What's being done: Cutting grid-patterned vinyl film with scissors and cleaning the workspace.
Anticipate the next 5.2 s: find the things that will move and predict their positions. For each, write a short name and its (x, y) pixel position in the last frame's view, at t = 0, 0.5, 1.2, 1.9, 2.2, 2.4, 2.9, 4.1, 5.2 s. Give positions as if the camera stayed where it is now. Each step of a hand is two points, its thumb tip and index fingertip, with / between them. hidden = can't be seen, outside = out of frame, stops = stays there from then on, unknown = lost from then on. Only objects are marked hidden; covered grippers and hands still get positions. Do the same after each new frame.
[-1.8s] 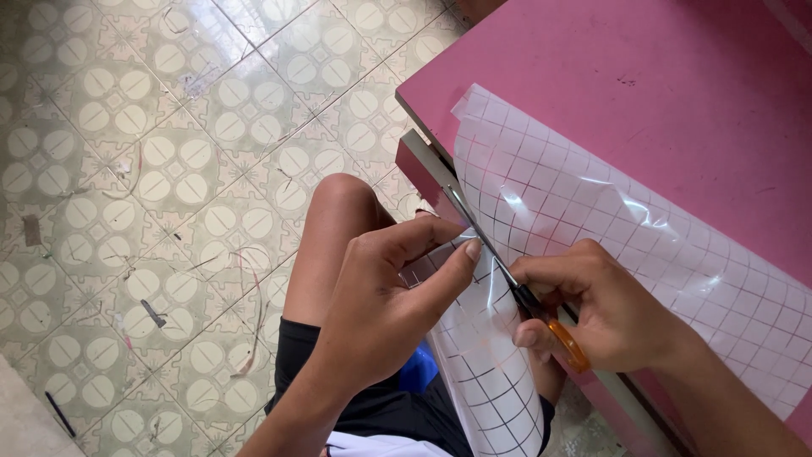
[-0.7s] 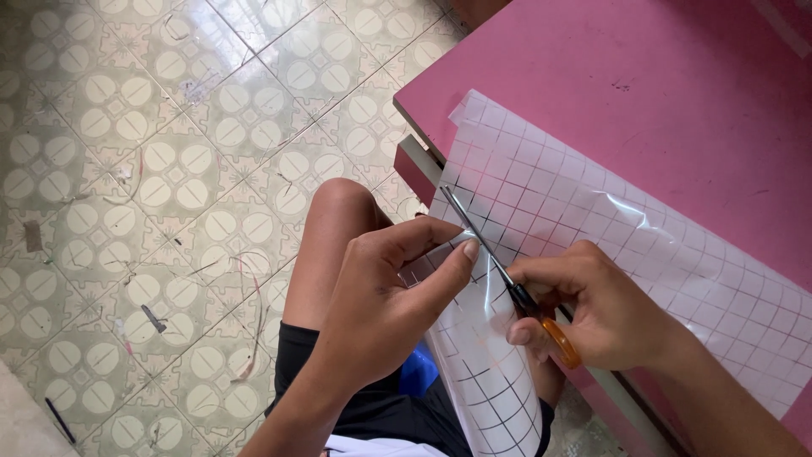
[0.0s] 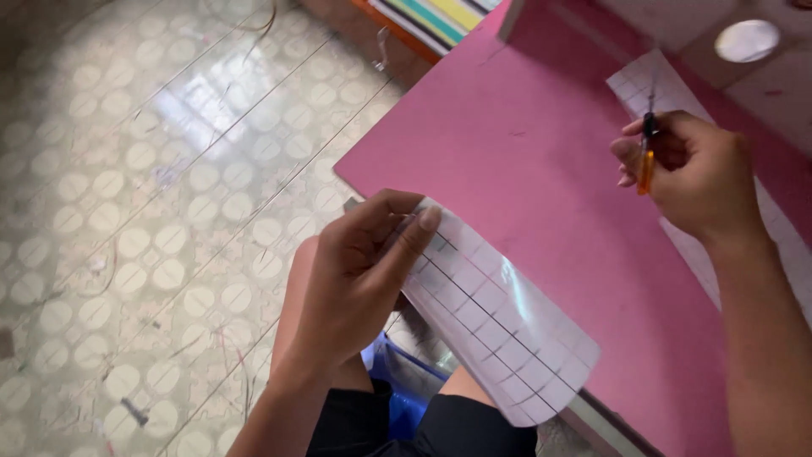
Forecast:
orange-handled scissors: (648, 131) (785, 218) outside outside outside (751, 343) outside outside outside
small square grid vinyl piece: (495, 311) (589, 242) (751, 202) (781, 197) (635, 210) (532, 216) (560, 203) (567, 202) (558, 197)
large curled grid vinyl sheet: (710, 190) (774, 198) stops
crumpled grey-brown cloth: hidden hidden outside outside outside outside outside outside (622, 274)
left hand: (433, 218)/(437, 229) (573, 102)/(567, 108) (709, 63)/(695, 61) (759, 55)/(739, 58) (654, 82)/(655, 83) (575, 135)/(571, 120) (584, 258)/(603, 216) (584, 257)/(610, 216) (589, 247)/(605, 219)
right hand: (615, 145)/(626, 141) (762, 229)/(728, 217) outside outside outside (751, 384)/(767, 343) (786, 429)/outside outside (608, 282)/(626, 261)

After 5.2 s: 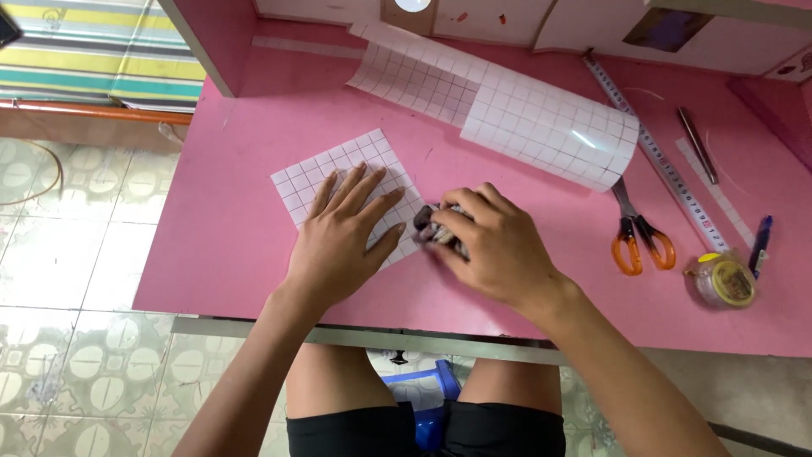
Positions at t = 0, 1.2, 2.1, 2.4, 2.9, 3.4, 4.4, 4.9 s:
small square grid vinyl piece: (353, 203) (327, 231) (359, 304) (371, 298) (372, 301) (372, 302) (372, 298) (372, 307)
crumpled grey-brown cloth: (441, 228) (450, 264) (524, 242) (451, 241) (453, 245) (480, 217) (441, 223) (461, 196)
left hand: (403, 226)/(401, 196) (375, 252)/(372, 218) (393, 242)/(391, 223) (399, 254)/(389, 216) (398, 254)/(386, 216) (397, 253)/(387, 216) (399, 252)/(386, 222) (396, 257)/(386, 228)
right hand: (435, 243)/(435, 218) (451, 276)/(445, 268) (485, 244)/(485, 212) (444, 253)/(437, 236) (443, 254)/(443, 242) (469, 225)/(467, 213) (462, 231)/(444, 222) (464, 212)/(457, 188)

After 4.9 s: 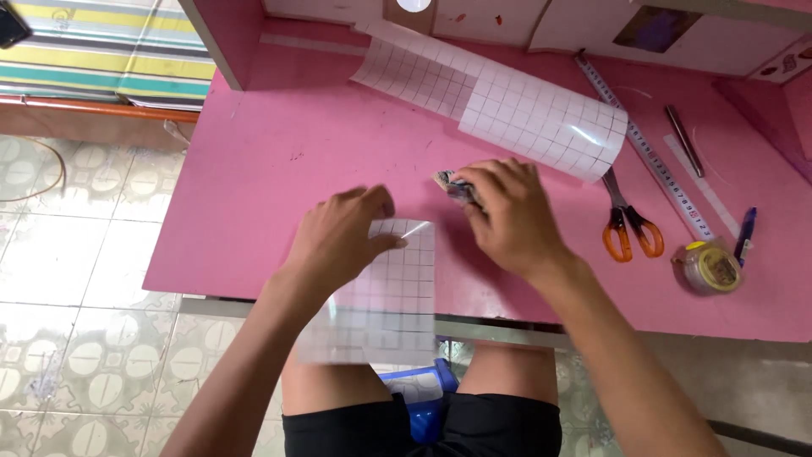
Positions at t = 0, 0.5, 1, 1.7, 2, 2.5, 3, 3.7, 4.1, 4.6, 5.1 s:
small square grid vinyl piece: (374, 292) (267, 216) (352, 239) (412, 287) (464, 282) (440, 249) (409, 54) (461, 43) (457, 66) (458, 103) (456, 111)
crumpled grey-brown cloth: (459, 188) (468, 248) (512, 257) (720, 124) (716, 148) stops
left hand: (397, 244)/(388, 217) (225, 146)/(216, 154) (354, 172)/(352, 173) (413, 201)/(410, 225) (474, 203)/(459, 228) (414, 175)/(394, 205) outside/(357, 24) outside/(382, 26) (363, 22)/(370, 47) (381, 42)/(375, 69) (378, 56)/(368, 79)
right hand: (463, 203)/(456, 180) (464, 262)/(452, 236) (498, 260)/(487, 240) (703, 123)/(745, 108) (534, 222)/(456, 188) (682, 91)/(594, 115) (488, 133)/(478, 92) (549, 66)/(570, 50) (546, 86)/(552, 65) (570, 90)/(553, 99) (566, 96)/(567, 121)

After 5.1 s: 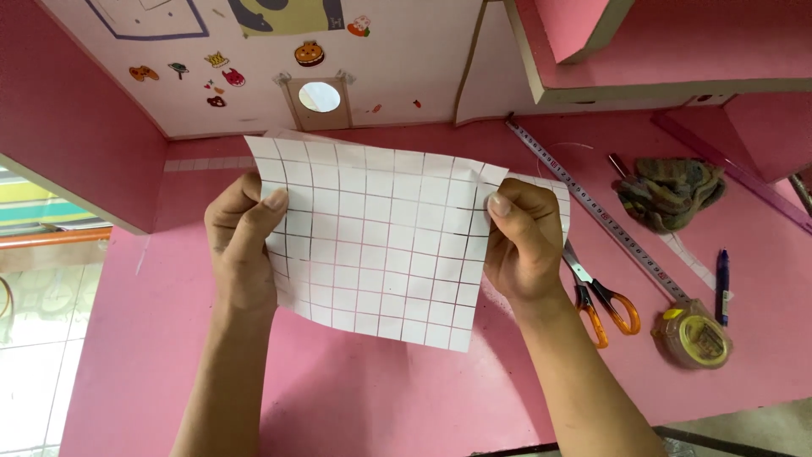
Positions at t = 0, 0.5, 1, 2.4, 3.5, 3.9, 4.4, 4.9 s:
orange-handled scissors: (589, 284) (589, 284) (589, 284) (592, 296) (628, 323) (383, 224) (380, 269) (378, 266)
small square grid vinyl piece: (374, 239) (384, 193) (342, 176) (327, 198) (189, 195) (225, 177) (204, 201) (208, 202)
left hand: (275, 195)/(269, 218) (295, 171)/(243, 123) (320, 210)/(378, 199) (356, 207)/(365, 234) (294, 232)/(317, 229) (322, 223)/(346, 231) (313, 223)/(329, 279) (314, 223)/(317, 270)
right hand: (491, 204)/(498, 228) (453, 204)/(450, 220) (385, 243)/(393, 246) (597, 326)/(620, 293) (616, 359)/(599, 323) (366, 276)/(355, 229) (368, 327)/(348, 270) (361, 311)/(347, 275)

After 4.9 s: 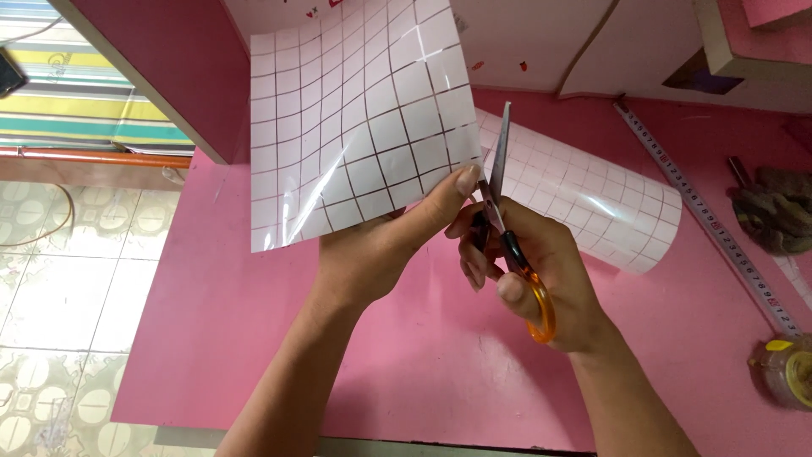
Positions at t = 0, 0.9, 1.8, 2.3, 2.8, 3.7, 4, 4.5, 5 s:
small square grid vinyl piece: (359, 124) (367, 124) (366, 120) (363, 121) (363, 118) (347, 111) (346, 109) stops
left hand: (479, 167)/(454, 225) (483, 167)/(449, 219) (481, 160)/(452, 208) (483, 161)/(452, 215) (487, 161)/(463, 217) (480, 161)/(466, 202) (480, 162)/(459, 204) (477, 163)/(464, 198) (478, 163)/(451, 208)
right hand: (507, 279)/(454, 238) (498, 273)/(453, 232) (500, 274)/(460, 242) (494, 273)/(458, 248) (489, 267)/(461, 247) (484, 266)/(465, 249) (481, 265)/(464, 244) (476, 267)/(468, 254) (477, 269)/(467, 256)

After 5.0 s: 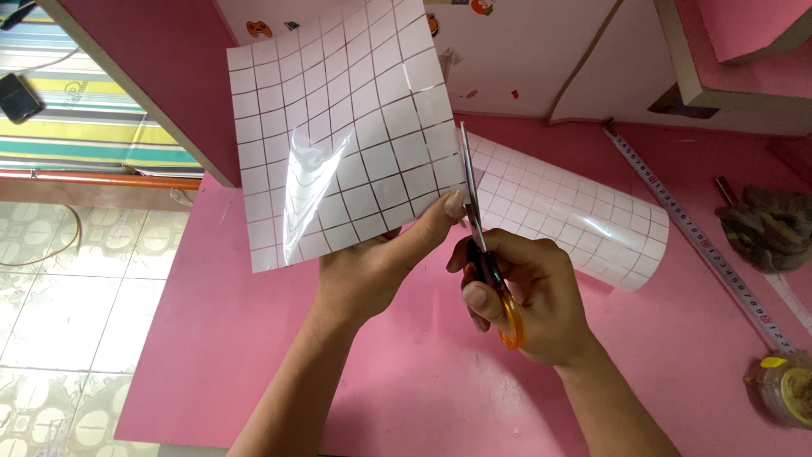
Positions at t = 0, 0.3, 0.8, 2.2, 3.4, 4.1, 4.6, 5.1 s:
orange-handled scissors: (482, 250) (484, 250) (485, 249) (727, 163) (693, 164) (639, 177) (662, 180) (641, 185)
small square grid vinyl piece: (344, 137) (344, 136) (353, 136) (551, 224) (536, 284) (486, 186) (498, 177) (457, 190)
left hand: (464, 190)/(441, 231) (460, 189)/(449, 222) (463, 194)/(437, 233) (528, 353)/(560, 277) (461, 203)/(418, 218) (521, 242)/(532, 263) (533, 234)/(542, 255) (491, 245)/(517, 256)
right hand: (467, 288)/(460, 275) (470, 288)/(461, 274) (474, 287)/(455, 270) (623, 181)/(661, 163) (632, 205)/(639, 180) (572, 212)/(584, 176) (573, 198)/(602, 174) (574, 197)/(599, 176)

